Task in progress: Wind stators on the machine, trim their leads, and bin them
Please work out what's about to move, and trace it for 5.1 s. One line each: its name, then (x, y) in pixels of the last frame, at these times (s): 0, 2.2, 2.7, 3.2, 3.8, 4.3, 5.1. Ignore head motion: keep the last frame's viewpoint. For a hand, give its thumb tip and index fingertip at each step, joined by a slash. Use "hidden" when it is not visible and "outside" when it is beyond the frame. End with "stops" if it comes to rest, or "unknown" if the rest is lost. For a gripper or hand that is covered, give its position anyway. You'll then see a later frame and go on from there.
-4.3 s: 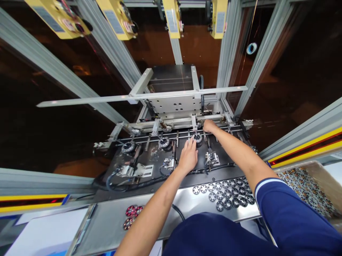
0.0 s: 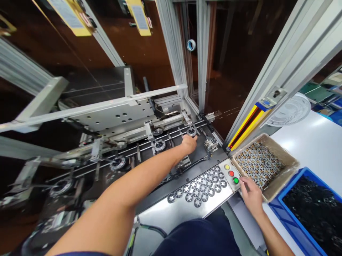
left hand: (202, 148)/(202, 142) outside outside outside unknown

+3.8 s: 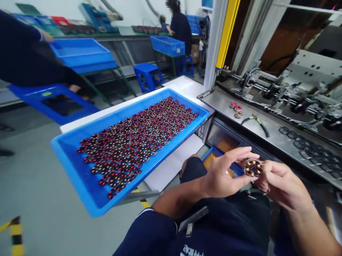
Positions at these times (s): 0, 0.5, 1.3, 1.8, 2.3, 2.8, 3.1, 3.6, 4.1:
copper-wound stator: (253, 169) (235, 154) (261, 158) (274, 176) (272, 169) (272, 178) (272, 176) (272, 180) (273, 181)
left hand: (256, 179)/(252, 147) (238, 165)/(232, 135) (261, 169)/(259, 139) (274, 187)/(277, 152) (278, 181)/(274, 161) (269, 187)/(273, 169) (276, 187)/(278, 169) (269, 188)/(284, 174) (269, 188)/(284, 174)
right hand: (265, 172)/(268, 186) (235, 179)/(230, 178) (265, 192)/(252, 188) (288, 182)/(277, 189) (273, 187)/(265, 194) (290, 185)/(285, 193) (287, 184)/(284, 194) (290, 183)/(284, 186) (295, 183)/(287, 184)

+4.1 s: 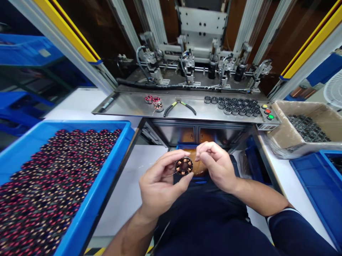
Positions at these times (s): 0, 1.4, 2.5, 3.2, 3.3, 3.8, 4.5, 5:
copper-wound stator: (184, 166) (185, 168) (192, 167) (195, 159) (196, 158) (194, 168) (197, 169) (201, 165)
left hand: (190, 172)/(185, 156) (193, 173)/(188, 157) (202, 174)/(192, 157) (187, 166)/(191, 153) (187, 167)/(191, 152) (169, 176)/(187, 156) (167, 178)/(185, 155) (197, 174)/(203, 165)
right hand: (199, 157)/(200, 158) (200, 180)/(197, 182) (208, 174)/(202, 173) (207, 161)/(205, 165) (208, 158)/(206, 164) (205, 163)/(204, 167) (206, 166)/(206, 170) (210, 177)/(208, 164)

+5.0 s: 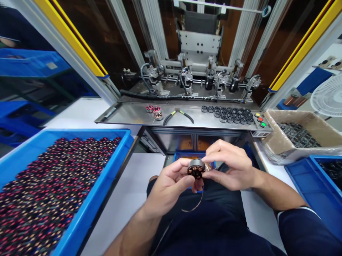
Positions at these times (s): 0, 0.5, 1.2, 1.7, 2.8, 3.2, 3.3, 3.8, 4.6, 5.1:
copper-wound stator: (196, 169) (194, 163) (192, 162) (193, 159) (191, 157) (187, 155) (187, 156) (201, 159) (195, 162) (198, 167)
left hand: (193, 177)/(198, 169) (190, 184)/(189, 162) (185, 174)/(176, 160) (194, 166)/(197, 155) (193, 168)/(183, 152) (189, 168)/(179, 155) (188, 168)/(180, 155) (192, 169)/(179, 146) (195, 172)/(196, 156) (201, 176)/(197, 162)
right hand: (204, 178)/(202, 166) (204, 160)/(203, 166) (204, 153)/(204, 160) (201, 157)/(203, 164) (201, 151)/(205, 161) (192, 164)/(196, 173) (196, 165)/(193, 172) (193, 172)/(199, 153) (199, 168)/(203, 171) (209, 165)/(216, 175)

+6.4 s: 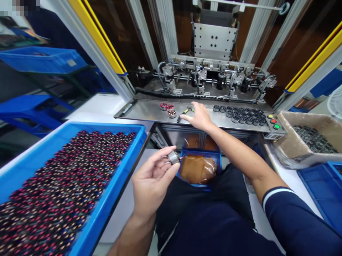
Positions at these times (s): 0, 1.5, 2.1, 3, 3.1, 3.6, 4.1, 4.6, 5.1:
copper-wound stator: (174, 158) (192, 158) (192, 161) (193, 166) (194, 167) (196, 168) (197, 169) (195, 167) (193, 167)
green and black wire cutters: (185, 113) (217, 181) (217, 181) (216, 180) (216, 182) (216, 181) (221, 173) (231, 186) (223, 187)
left hand: (178, 165)/(172, 151) (197, 164)/(192, 150) (195, 166)/(191, 154) (192, 169)/(194, 163) (193, 171)/(195, 164) (194, 174)/(197, 166) (196, 176)/(194, 165) (194, 171)/(199, 166) (188, 177)/(189, 169)
right hand: (182, 118)/(191, 107) (222, 196)/(208, 171) (222, 194)/(208, 172) (222, 193)/(208, 169) (222, 194)/(208, 168) (223, 194)/(207, 169) (227, 189)/(213, 164) (240, 208)/(221, 176) (237, 215)/(214, 179)

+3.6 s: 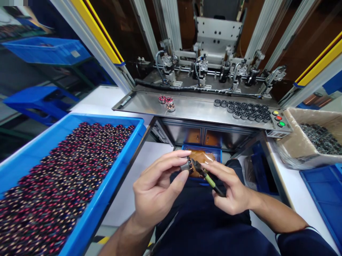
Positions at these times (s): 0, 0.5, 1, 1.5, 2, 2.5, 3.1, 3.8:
copper-wound stator: (186, 166) (188, 167) (187, 164) (185, 164) (186, 165) (180, 166) (113, 222) (65, 236)
green and black wire cutters: (209, 180) (216, 171) (224, 186) (215, 187) (214, 186) (215, 166) (193, 103) (192, 104)
left hand: (185, 171)/(187, 163) (188, 173)/(183, 162) (186, 167)/(190, 163) (181, 173)/(178, 166) (182, 173)/(176, 167) (177, 168)/(179, 165) (113, 234)/(110, 207) (71, 237)/(84, 223)
right hand: (216, 193)/(199, 166) (222, 187)/(207, 161) (233, 209)/(214, 175) (229, 216)/(206, 178) (226, 213)/(201, 179) (221, 188)/(205, 159) (191, 110)/(194, 102) (191, 109)/(193, 104)

